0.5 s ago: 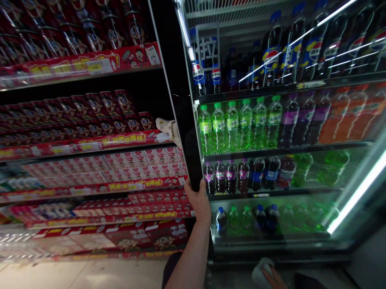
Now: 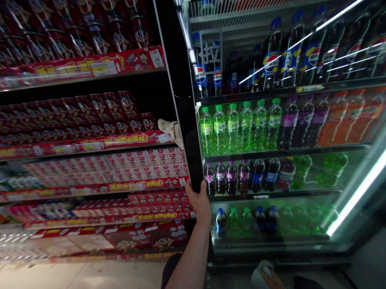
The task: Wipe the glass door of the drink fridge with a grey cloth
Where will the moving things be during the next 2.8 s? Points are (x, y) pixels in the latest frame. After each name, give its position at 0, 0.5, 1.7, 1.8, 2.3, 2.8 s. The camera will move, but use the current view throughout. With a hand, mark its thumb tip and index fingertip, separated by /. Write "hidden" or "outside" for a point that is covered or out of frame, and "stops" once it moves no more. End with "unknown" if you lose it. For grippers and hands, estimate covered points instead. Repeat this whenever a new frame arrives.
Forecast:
grey cloth: hidden (248, 260) (212, 224) (218, 226) (219, 198) (224, 210)
left hand: (202, 180)/(191, 178) (200, 188)/(188, 182) (179, 261)/(181, 259) (178, 261)/(181, 259) (180, 259)/(182, 256) (178, 261)/(181, 259)

